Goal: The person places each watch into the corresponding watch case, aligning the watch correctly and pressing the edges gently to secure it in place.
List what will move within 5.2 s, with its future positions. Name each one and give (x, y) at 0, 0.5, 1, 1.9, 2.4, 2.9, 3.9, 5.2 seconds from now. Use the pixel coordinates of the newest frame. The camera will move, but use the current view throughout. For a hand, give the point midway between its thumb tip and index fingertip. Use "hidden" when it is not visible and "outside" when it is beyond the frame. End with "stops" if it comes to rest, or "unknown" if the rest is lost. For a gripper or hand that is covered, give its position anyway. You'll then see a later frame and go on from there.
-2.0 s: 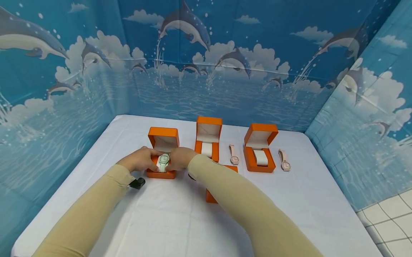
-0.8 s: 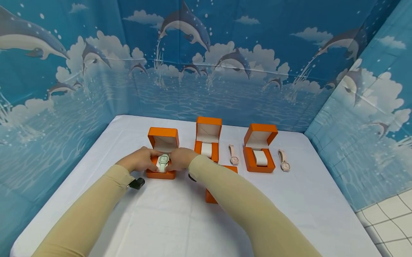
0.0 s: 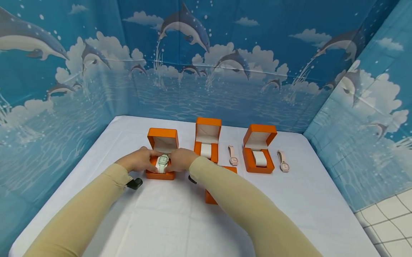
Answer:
left hand: (167, 163) (168, 162) (159, 153) (160, 128) (161, 130) (160, 135) (158, 146) (155, 162)
right hand: (174, 167) (174, 166) (177, 163) (179, 131) (178, 133) (177, 139) (176, 150) (177, 167)

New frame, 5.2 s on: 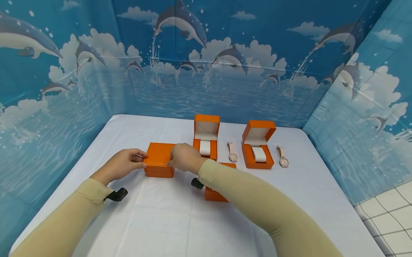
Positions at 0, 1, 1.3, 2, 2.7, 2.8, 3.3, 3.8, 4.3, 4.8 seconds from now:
left hand: (154, 161) (175, 145) (188, 141) (206, 142) (210, 144) stops
right hand: (176, 165) (199, 145) (218, 139) (239, 148) (242, 152) (242, 153) (241, 155) (239, 157) stops

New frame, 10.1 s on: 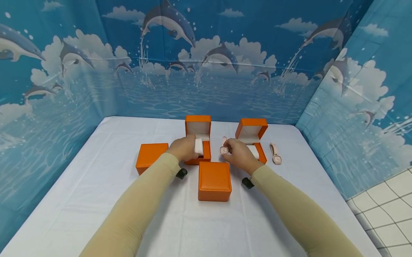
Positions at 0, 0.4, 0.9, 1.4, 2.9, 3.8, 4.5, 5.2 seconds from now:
pink watch: (224, 150) (223, 150) (223, 150) (223, 150) (216, 141) (213, 145) stops
left hand: (202, 149) (202, 149) (202, 147) (202, 146) (205, 139) (210, 144) stops
right hand: (229, 152) (228, 152) (228, 152) (228, 151) (222, 144) (219, 146) stops

